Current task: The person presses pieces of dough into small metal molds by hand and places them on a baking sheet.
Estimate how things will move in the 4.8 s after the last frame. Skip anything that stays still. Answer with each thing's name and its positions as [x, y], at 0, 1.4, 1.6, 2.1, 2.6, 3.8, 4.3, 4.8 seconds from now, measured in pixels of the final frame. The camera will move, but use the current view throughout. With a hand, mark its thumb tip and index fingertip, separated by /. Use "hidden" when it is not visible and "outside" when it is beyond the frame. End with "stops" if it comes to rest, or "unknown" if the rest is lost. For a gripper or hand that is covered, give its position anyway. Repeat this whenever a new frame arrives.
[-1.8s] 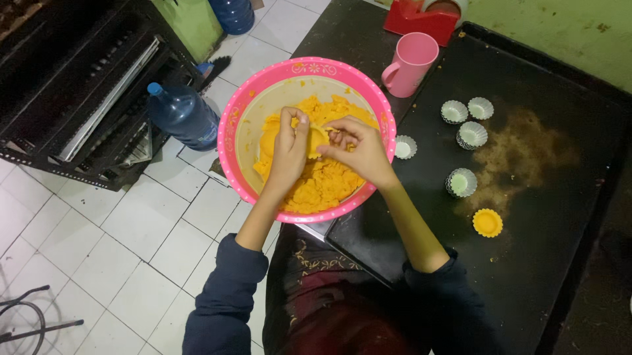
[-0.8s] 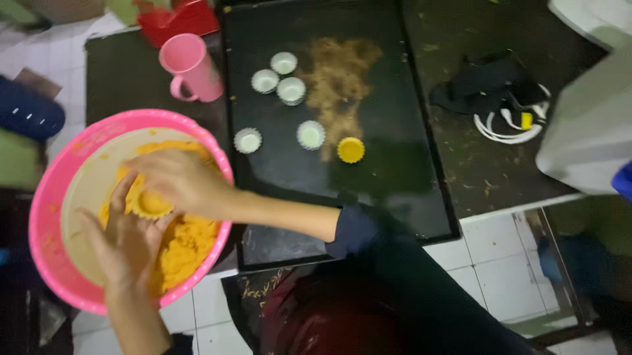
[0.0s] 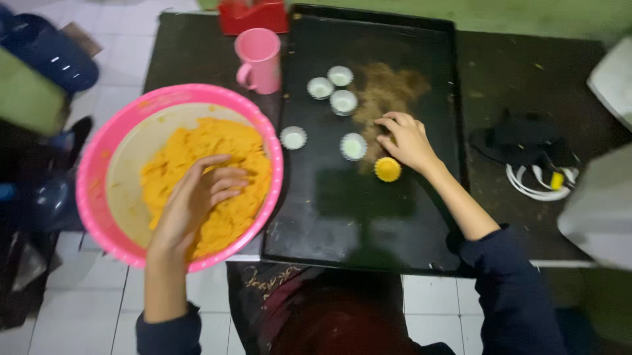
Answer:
piece of yellow dough: hidden hidden hidden hidden hidden [219, 147] [171, 163] [177, 169]
left hand: [194, 165]/[227, 154] [155, 155]/[176, 138] [153, 156]/[177, 138] [145, 161]/[173, 143] [142, 162]/[172, 144] [143, 161]/[176, 145] [155, 158]/[189, 147] [149, 154]/[184, 144]
right hand: [378, 139]/[376, 124] [232, 162]/[207, 128] [233, 161]/[217, 136] [221, 155]/[216, 120] [241, 165]/[221, 167] [205, 131]/[192, 127] [183, 174]/[153, 151] [187, 180]/[180, 171]

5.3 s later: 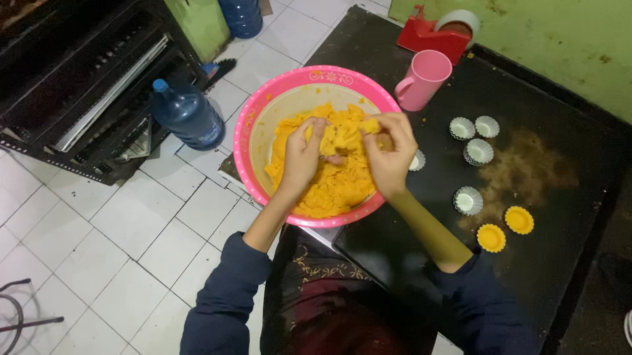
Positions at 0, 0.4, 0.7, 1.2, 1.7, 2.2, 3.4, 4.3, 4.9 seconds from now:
fluted metal tart mold: [333, 143] [333, 141] [340, 144] [348, 139] [345, 138] [345, 142] stops
piece of yellow dough: [341, 136] [335, 136] [341, 141] [348, 136] [345, 135] [345, 140] [348, 143] stops
left hand: [322, 118]/[332, 122] [320, 116]/[342, 114] [324, 123]/[347, 122] [345, 135]/[335, 126] [346, 138]/[337, 129] [336, 140]/[340, 130] [344, 140]/[341, 125] [336, 143]/[346, 116] [333, 139]/[342, 100]
right hand: [359, 129]/[364, 118] [362, 128]/[347, 115] [336, 146]/[341, 115] [352, 130]/[351, 120] [353, 132]/[350, 123] [347, 137]/[345, 128] [349, 136]/[356, 135] [346, 136]/[353, 132] [341, 136]/[355, 125]

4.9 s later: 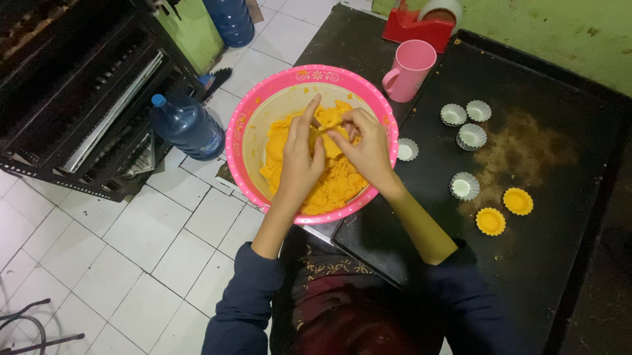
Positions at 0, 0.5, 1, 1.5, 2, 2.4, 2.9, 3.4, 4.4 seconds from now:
left hand: [318, 136]/[321, 97] [322, 139]/[323, 99] [320, 137]/[320, 97] [319, 140]/[315, 97] [319, 142]/[312, 99] [318, 142]/[314, 99] [319, 141]/[325, 105] [320, 144]/[313, 102] [321, 135]/[322, 126]
right hand: [327, 132]/[339, 120] [328, 133]/[334, 122] [327, 135]/[332, 119] [327, 135]/[333, 121] [325, 137]/[329, 126] [324, 137]/[330, 125] [323, 136]/[328, 128] [324, 137]/[328, 132] [318, 147]/[327, 115]

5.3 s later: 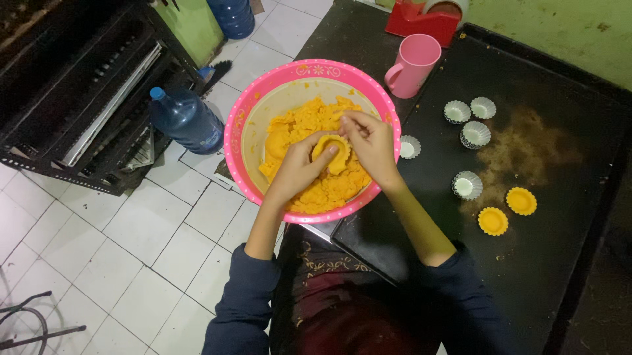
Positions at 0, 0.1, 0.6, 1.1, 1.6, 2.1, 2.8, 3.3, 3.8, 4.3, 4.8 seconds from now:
fluted metal tart mold: [331, 153] [328, 152] [318, 148] [318, 147] [315, 149] [317, 147] [315, 150] [319, 140] [322, 141] stops
piece of yellow dough: [331, 153] [328, 152] [318, 148] [318, 147] [315, 149] [317, 147] [315, 150] [319, 140] [322, 141] stops
left hand: [336, 145]/[338, 140] [335, 142]/[335, 136] [303, 121]/[322, 127] [305, 123]/[324, 128] [299, 123]/[311, 133] [301, 125]/[314, 131] [303, 122]/[318, 133] [325, 133]/[324, 120] [326, 134]/[330, 121] [319, 132]/[328, 123] [317, 137]/[321, 127]
right hand: [343, 117]/[338, 115] [347, 112]/[339, 106] [319, 145]/[319, 119] [343, 123]/[333, 124] [324, 148]/[322, 132] [340, 120]/[330, 125] [327, 137]/[325, 134] [350, 116]/[341, 117] [346, 119]/[338, 119] [335, 128]/[333, 119] [328, 133]/[334, 128]

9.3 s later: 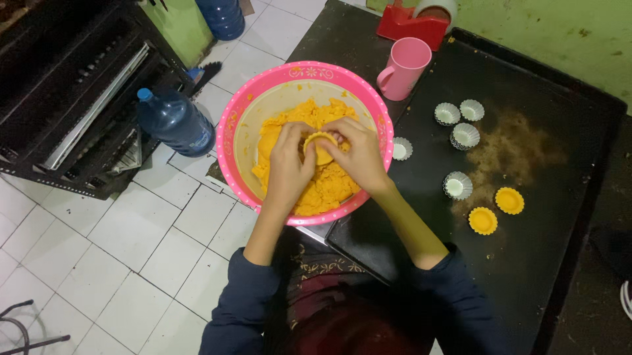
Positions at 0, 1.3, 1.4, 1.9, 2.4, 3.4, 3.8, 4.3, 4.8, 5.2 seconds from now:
left hand: [310, 141]/[315, 131] [315, 140]/[319, 121] [308, 136]/[317, 122] [318, 143]/[325, 132] [319, 150]/[323, 136] [302, 131]/[317, 139] [307, 133]/[318, 141] [308, 133]/[318, 138] [305, 133]/[311, 139] [302, 132]/[311, 136]
right hand: [319, 141]/[324, 134] [315, 155]/[319, 130] [316, 156]/[320, 130] [327, 138]/[325, 135] [322, 142]/[326, 136] [326, 139]/[322, 130] [323, 147]/[321, 138] [334, 137]/[328, 137] [327, 141]/[325, 141] [321, 154]/[323, 138]

